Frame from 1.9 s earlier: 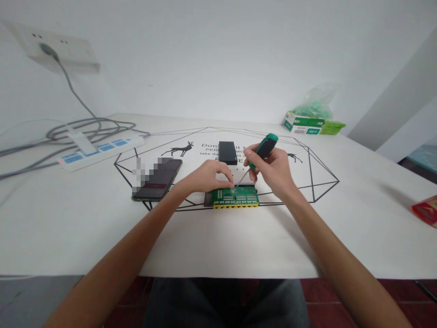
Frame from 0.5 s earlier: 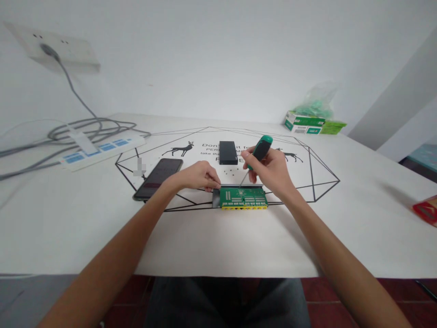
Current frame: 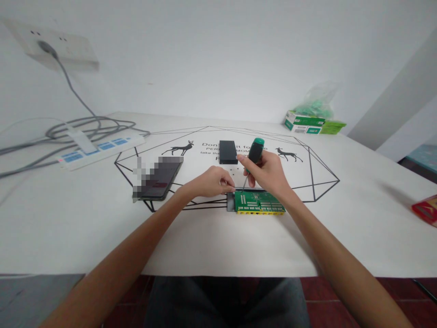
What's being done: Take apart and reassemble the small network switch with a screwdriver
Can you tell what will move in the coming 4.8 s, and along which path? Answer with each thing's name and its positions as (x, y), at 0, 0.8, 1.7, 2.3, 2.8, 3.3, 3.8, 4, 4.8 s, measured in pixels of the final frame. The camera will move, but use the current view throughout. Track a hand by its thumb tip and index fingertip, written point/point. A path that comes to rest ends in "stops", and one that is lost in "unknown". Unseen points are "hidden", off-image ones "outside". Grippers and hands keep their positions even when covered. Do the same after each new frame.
left hand: (234, 191)/(234, 193) (242, 190)/(242, 188) (246, 188)/(248, 190) stops
right hand: (238, 156)/(248, 170) (238, 163)/(246, 172) (236, 165)/(238, 164) stops

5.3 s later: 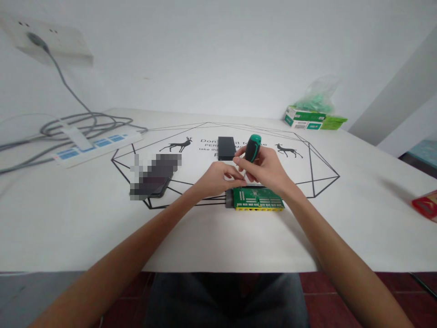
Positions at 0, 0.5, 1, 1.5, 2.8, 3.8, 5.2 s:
green and black screwdriver: (251, 153) (254, 154) (249, 152) (249, 152) (246, 151) (247, 152) (268, 141)
left hand: (245, 184)/(246, 185) (245, 183)/(247, 184) (243, 183)/(245, 184) (244, 183)/(246, 184) (242, 183)/(244, 186) (244, 184)/(246, 186) (221, 168)/(224, 169)
right hand: (233, 161)/(237, 160) (234, 159)/(237, 159) (232, 160)/(236, 159) (233, 160)/(236, 160) (233, 160)/(237, 163) (231, 163)/(235, 163) (253, 145)/(260, 149)

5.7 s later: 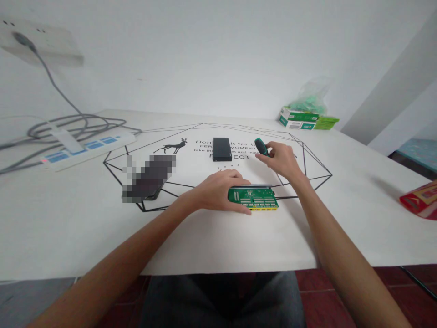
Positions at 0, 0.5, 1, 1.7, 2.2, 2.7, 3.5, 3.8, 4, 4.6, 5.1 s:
green and black screwdriver: (264, 150) (259, 165) (252, 168) (253, 164) stops
green circuit board with yellow ports: (253, 199) (245, 194) (237, 186) (234, 186) (231, 188) (231, 166) (226, 151) (225, 148) (225, 148) (231, 156) (229, 161)
gray switch base tray: (249, 194) (241, 190) (237, 188) (230, 185) stops
left hand: (250, 216)/(250, 190) (239, 205)/(245, 188) (233, 199)/(237, 179) (219, 196)/(214, 181) (223, 203)/(223, 182) (219, 175)/(218, 156) (214, 160)/(210, 142) (211, 159)/(208, 137) (210, 158)/(209, 136) (219, 148)/(212, 174) (219, 150)/(205, 176)
right hand: (257, 156)/(262, 153) (255, 168)/(259, 169) (248, 169)/(252, 165) (240, 177)/(249, 175) (242, 204)/(240, 183) (238, 178)/(240, 164) (240, 163)/(248, 145) (237, 159)/(247, 139) (237, 159)/(247, 138) (246, 143)/(251, 164) (249, 146)/(254, 169)

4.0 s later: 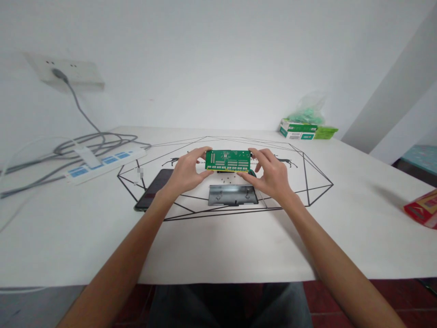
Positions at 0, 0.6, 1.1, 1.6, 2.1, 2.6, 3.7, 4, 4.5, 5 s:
green circuit board with yellow ports: (228, 161) (233, 168) (232, 173) (232, 172) (232, 171) (231, 165) (232, 165) (233, 168) (235, 191) (235, 196)
left hand: (215, 170)/(213, 150) (222, 161)/(217, 185) (222, 163)/(210, 187) (220, 160)/(209, 186) (221, 159)/(210, 186) (222, 161)/(213, 179) (223, 175)/(216, 149) (219, 178)/(219, 160) (225, 204)/(220, 188) (224, 210)/(221, 192)
right hand: (239, 171)/(247, 151) (247, 156)/(252, 175) (249, 158)/(255, 180) (249, 158)/(255, 179) (250, 155)/(254, 177) (249, 155)/(253, 173) (246, 178)/(254, 164) (248, 180)/(252, 166) (252, 200)/(258, 190) (253, 206)/(257, 196)

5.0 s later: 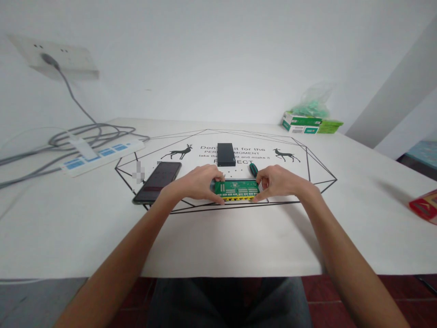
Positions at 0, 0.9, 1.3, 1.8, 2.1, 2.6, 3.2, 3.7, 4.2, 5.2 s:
green and black screwdriver: (255, 171) (255, 171) (255, 171) (255, 174) (251, 170) (264, 166) (260, 152) (246, 159) (248, 155) (249, 153)
left hand: (225, 204)/(222, 186) (225, 205)/(227, 185) (226, 205)/(227, 186) (232, 201)/(229, 185) (232, 200)/(229, 185) (232, 188)/(228, 183) (212, 169)/(218, 169) (219, 167)/(221, 174) (218, 172)/(217, 171) (216, 169)/(217, 171)
right hand: (255, 200)/(259, 191) (254, 202)/(258, 190) (250, 189)/(259, 186) (251, 167)/(261, 171) (245, 170)/(253, 174) (260, 157)/(265, 168) (266, 147)/(270, 149) (248, 156)/(254, 156) (252, 151)/(258, 153) (255, 149)/(261, 151)

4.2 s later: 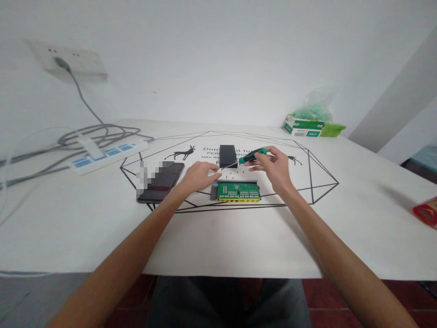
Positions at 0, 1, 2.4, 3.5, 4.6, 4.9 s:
tiny dark screw: (221, 169) (219, 168) (233, 172) (242, 187) hidden hidden
left hand: (220, 174)/(219, 172) (219, 171)/(219, 172) (233, 176)/(235, 178) (243, 190)/(242, 194) stops
right hand: (254, 153)/(260, 155) (257, 151)/(263, 154) (261, 145)/(264, 147) (248, 155)/(249, 150) (243, 160)/(249, 152) (241, 161)/(248, 149)

